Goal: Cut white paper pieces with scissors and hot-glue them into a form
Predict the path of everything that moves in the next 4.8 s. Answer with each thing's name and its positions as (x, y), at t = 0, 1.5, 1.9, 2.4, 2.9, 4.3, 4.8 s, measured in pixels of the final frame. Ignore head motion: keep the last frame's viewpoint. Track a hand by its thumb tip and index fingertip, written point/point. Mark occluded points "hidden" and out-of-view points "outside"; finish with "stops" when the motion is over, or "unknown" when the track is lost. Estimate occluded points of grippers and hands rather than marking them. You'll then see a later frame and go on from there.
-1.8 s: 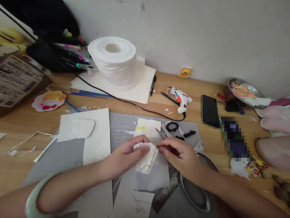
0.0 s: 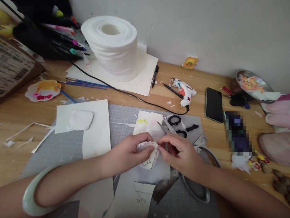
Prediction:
right hand: (160, 149)/(158, 148) (162, 151)/(160, 144) (161, 151)/(160, 144) (160, 152)/(158, 143) stops

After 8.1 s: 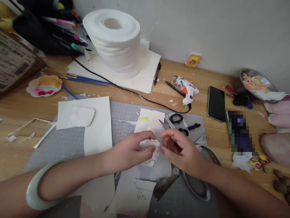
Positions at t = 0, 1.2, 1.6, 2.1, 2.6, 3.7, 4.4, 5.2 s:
small white layered paper form with drawn outlines: (150, 153) (151, 152) (150, 149) (150, 150) (152, 153) (152, 148) (149, 146) (149, 144)
left hand: (154, 148)/(155, 149) (154, 149)/(155, 150) (154, 144)/(154, 144) (154, 146)/(154, 146) (154, 151)/(157, 152) (155, 146)/(155, 147) (155, 139)/(154, 140) (156, 142)/(154, 139)

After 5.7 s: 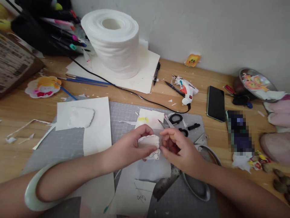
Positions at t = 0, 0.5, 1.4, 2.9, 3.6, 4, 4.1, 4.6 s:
right hand: (162, 149)/(160, 136) (163, 148)/(160, 138) (162, 147)/(161, 147) (163, 147)/(156, 149) stops

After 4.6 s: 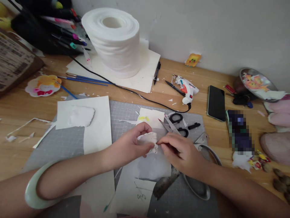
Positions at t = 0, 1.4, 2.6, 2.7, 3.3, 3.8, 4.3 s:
left hand: (156, 144)/(151, 136) (156, 143)/(151, 137) (156, 142)/(150, 135) (156, 142)/(150, 135) (156, 142)/(151, 136) (156, 141)/(151, 135) (158, 145)/(152, 130)

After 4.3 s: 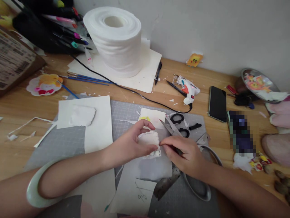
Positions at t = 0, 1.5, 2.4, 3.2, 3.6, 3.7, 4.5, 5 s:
left hand: (159, 145)/(153, 130) (159, 146)/(156, 138) (159, 145)/(157, 138) (156, 145)/(155, 137) (155, 144)/(154, 136) stops
right hand: (165, 147)/(159, 148) (163, 150)/(161, 152) (165, 147)/(160, 147) (163, 152)/(157, 150) (161, 155)/(156, 152) (162, 154)/(156, 151) (163, 148)/(159, 149) (162, 149)/(161, 152)

